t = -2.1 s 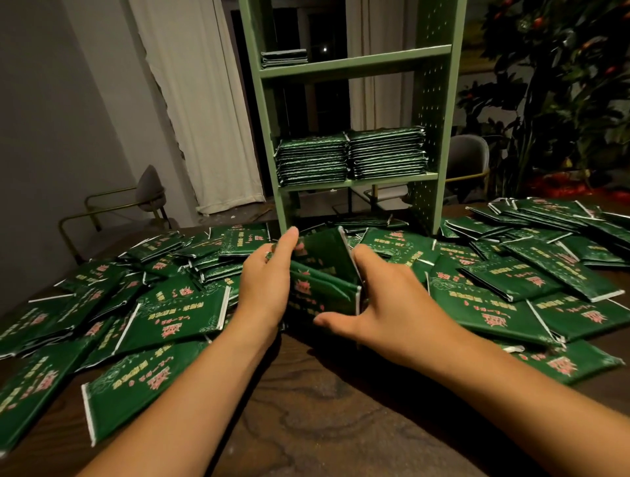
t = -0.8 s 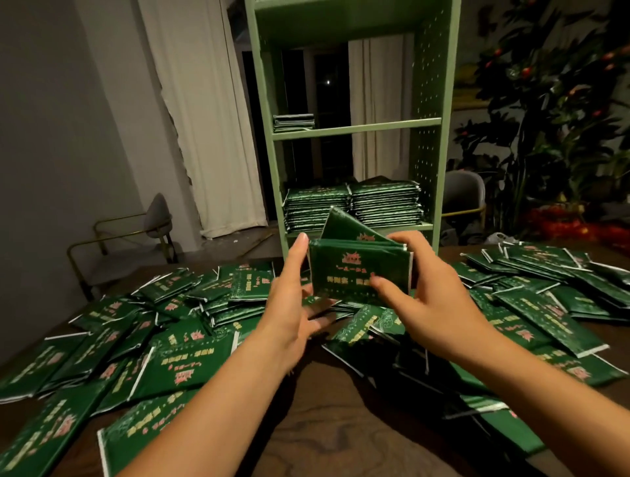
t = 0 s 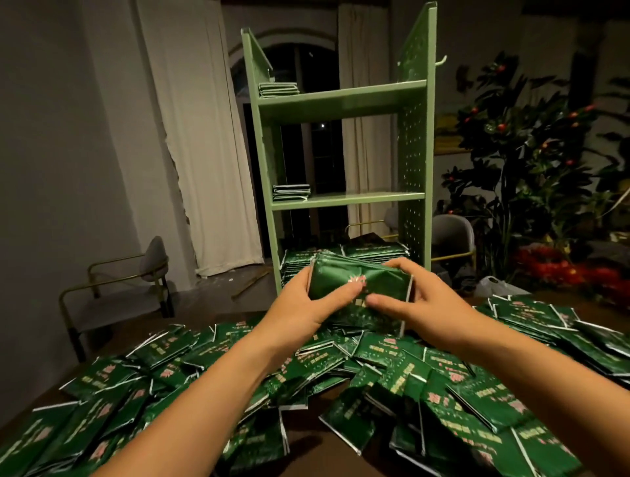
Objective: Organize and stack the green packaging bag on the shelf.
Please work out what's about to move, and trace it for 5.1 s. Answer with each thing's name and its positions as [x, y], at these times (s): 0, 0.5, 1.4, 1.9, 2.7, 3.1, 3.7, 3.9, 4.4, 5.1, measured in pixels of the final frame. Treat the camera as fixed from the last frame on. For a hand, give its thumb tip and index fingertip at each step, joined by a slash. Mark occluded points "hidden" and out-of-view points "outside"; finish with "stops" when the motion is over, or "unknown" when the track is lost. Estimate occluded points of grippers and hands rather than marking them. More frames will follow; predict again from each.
stack of green packaging bags: [359, 290] [335, 250] [334, 179] [331, 187] stops
stack of green packaging bags: hidden hidden hidden hidden hidden hidden [464, 440] [466, 437] [399, 426] [365, 391]
left hand: [357, 288]/[350, 277] [331, 232]/[329, 233] [301, 203]/[307, 198] [317, 205]/[314, 196] [343, 209]/[333, 200] [370, 238]/[367, 220] [473, 434]/[443, 375] [471, 456]/[435, 392] [388, 415]/[379, 406] [353, 395]/[364, 376]
right hand: [369, 301]/[370, 279] [387, 277]/[360, 227] [346, 186]/[336, 157] [337, 193]/[328, 177] [346, 186]/[348, 194] [385, 238]/[379, 228] outside/[462, 394] outside/[463, 397] [419, 459]/[408, 400] [365, 401]/[359, 364]

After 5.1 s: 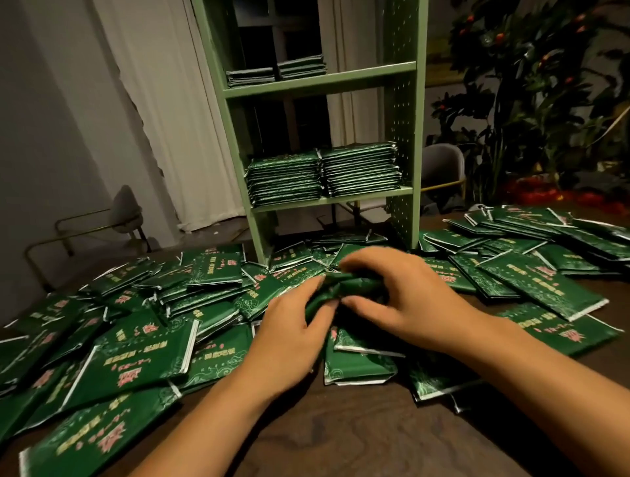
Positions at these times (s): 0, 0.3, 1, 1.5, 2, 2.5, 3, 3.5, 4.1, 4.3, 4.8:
stack of green packaging bags: [345, 290] [332, 270] [336, 276] [294, 271] [303, 273] [334, 284] [337, 291] [333, 285] [325, 287] [329, 310] [338, 291]
left hand: [332, 299]/[345, 277] [322, 294]/[311, 264] [339, 285]/[336, 273] [289, 274]/[294, 274] [298, 283]/[299, 279] [303, 271]/[325, 270] [333, 299]/[331, 285] [306, 274]/[315, 270] [325, 303]/[302, 267] [318, 313]/[305, 263] [318, 303]/[316, 272]
right hand: [345, 300]/[337, 264] [357, 285]/[373, 231] [361, 256]/[354, 259] [343, 388]/[330, 306] [354, 331]/[329, 317] [381, 264]/[366, 258] [356, 296]/[364, 261] [359, 286]/[357, 269] [351, 306]/[346, 262] [347, 319]/[347, 244] [357, 298]/[351, 262]

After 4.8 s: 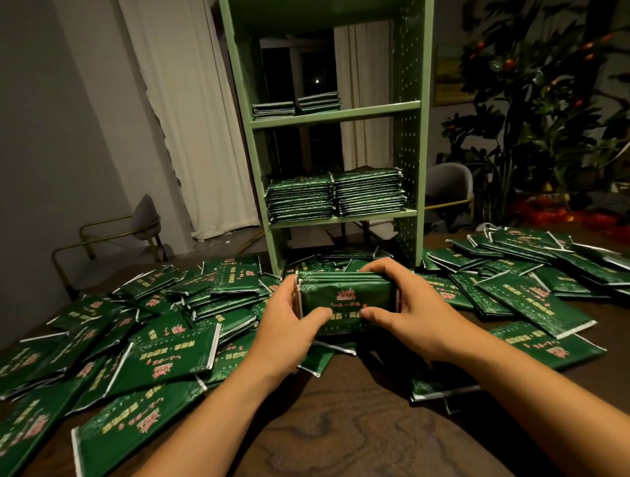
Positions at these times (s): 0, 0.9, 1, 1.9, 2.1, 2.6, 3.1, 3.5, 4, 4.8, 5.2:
stack of green packaging bags: [345, 302] [343, 171] [344, 157] [373, 89] [367, 101] [366, 90] stops
stack of green packaging bags: hidden hidden hidden hidden hidden hidden hidden [341, 313] [341, 313] [348, 318] [345, 325]
left hand: [327, 312]/[327, 284] [333, 150]/[323, 156] [330, 132]/[319, 140] [339, 98]/[340, 94] [345, 105]/[343, 96] [377, 120]/[376, 104] [376, 128]/[368, 115] [354, 121]/[357, 115] [344, 242]/[351, 234] [348, 326]/[341, 306] [341, 319]/[321, 294]
right hand: [363, 308]/[358, 276] [383, 138]/[371, 144] [405, 126]/[391, 94] [392, 77]/[382, 50] [379, 85]/[367, 65] [377, 98]/[380, 102] [364, 94]/[375, 109] [383, 115]/[384, 116] [370, 262]/[363, 250] [361, 312]/[383, 299] [382, 317]/[413, 296]

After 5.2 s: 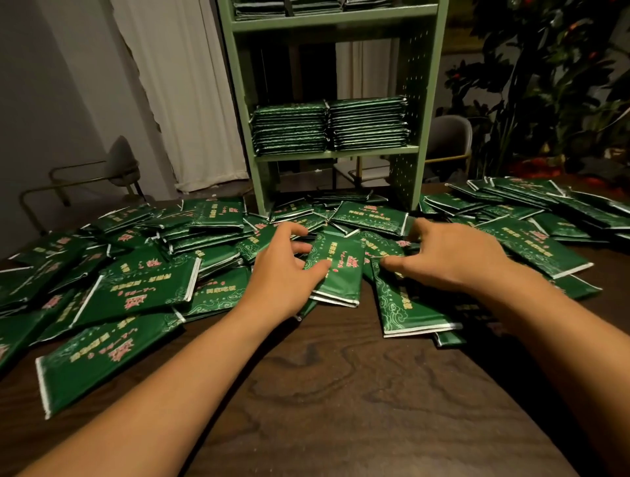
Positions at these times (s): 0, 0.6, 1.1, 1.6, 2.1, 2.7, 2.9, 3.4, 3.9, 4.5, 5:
stack of green packaging bags: [335, 266] [333, 259] [325, 262] [342, 257] [340, 240] [344, 227] [342, 240] [281, 220] [310, 238] [293, 227] [307, 240]
left hand: [331, 257]/[310, 231] [314, 244]/[304, 209] [309, 253]/[298, 229] [307, 240]/[303, 222] [298, 230]/[298, 211] [322, 228]/[323, 218] [349, 258]/[347, 242] [268, 205]/[267, 234] [302, 223]/[304, 241] [282, 210]/[287, 234] [296, 226]/[302, 236]
right hand: [375, 256]/[408, 237] [382, 248]/[417, 223] [407, 221]/[420, 236] [362, 209]/[368, 212] [372, 204]/[370, 203] [362, 232]/[368, 208] [348, 241]/[360, 218] [342, 270]/[360, 246] [380, 274]/[398, 234] [354, 318]/[323, 273] [352, 313]/[312, 280]

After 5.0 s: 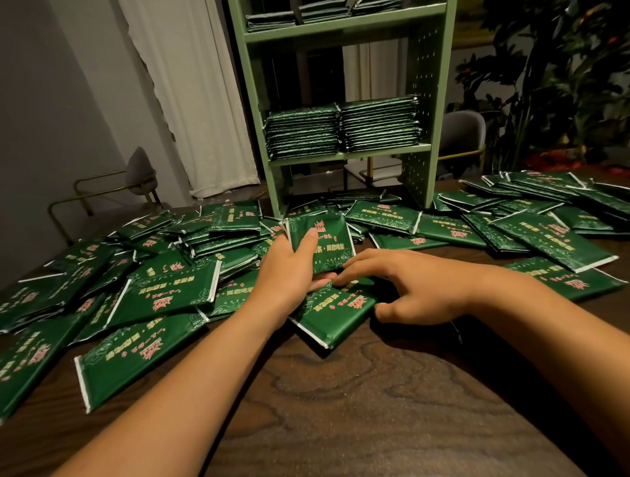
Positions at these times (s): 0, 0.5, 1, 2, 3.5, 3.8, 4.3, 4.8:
stack of green packaging bags: [322, 241] [325, 249] [327, 236] [358, 245] [350, 255] [350, 258] [359, 241] [357, 196]
left hand: [312, 227]/[317, 237] [316, 224]/[312, 245] [330, 245]/[321, 243] [350, 251]/[340, 238] [322, 257]/[314, 220] [331, 271]/[322, 233] [340, 251]/[332, 240] [333, 196]/[330, 178]
right hand: [369, 311]/[329, 279] [368, 279]/[358, 260] [376, 298]/[344, 271] [374, 254]/[368, 248] [366, 273]/[368, 215] [374, 269]/[368, 227] [392, 238]/[384, 214] [391, 191]/[383, 174]

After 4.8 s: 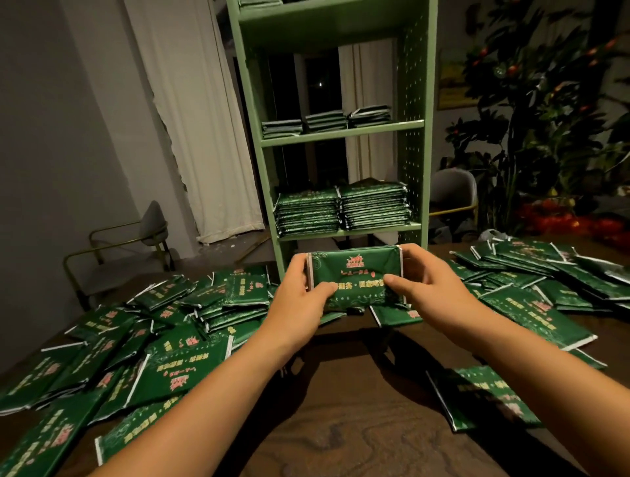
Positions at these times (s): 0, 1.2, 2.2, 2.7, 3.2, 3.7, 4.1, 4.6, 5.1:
stack of green packaging bags: [356, 276] [320, 150] [299, 122] stops
loose pile of green packaging bags: hidden [337, 283] [337, 283] [337, 283] [337, 283] [346, 284] [345, 284] [347, 291] [359, 314]
left hand: [335, 280]/[332, 264] [294, 141]/[294, 155] [299, 139]/[290, 134] [305, 156]/[296, 151] [340, 301]/[334, 273] [344, 277]/[330, 257] [338, 281]/[331, 262] [347, 296]/[337, 281] [356, 321]/[345, 303]
right hand: [386, 276]/[378, 261] [358, 170]/[347, 121] [325, 147]/[329, 135] [335, 164]/[340, 157] [362, 307]/[361, 276] [352, 282]/[357, 265] [344, 283]/[355, 262] [348, 296]/[357, 280] [361, 326]/[369, 301]

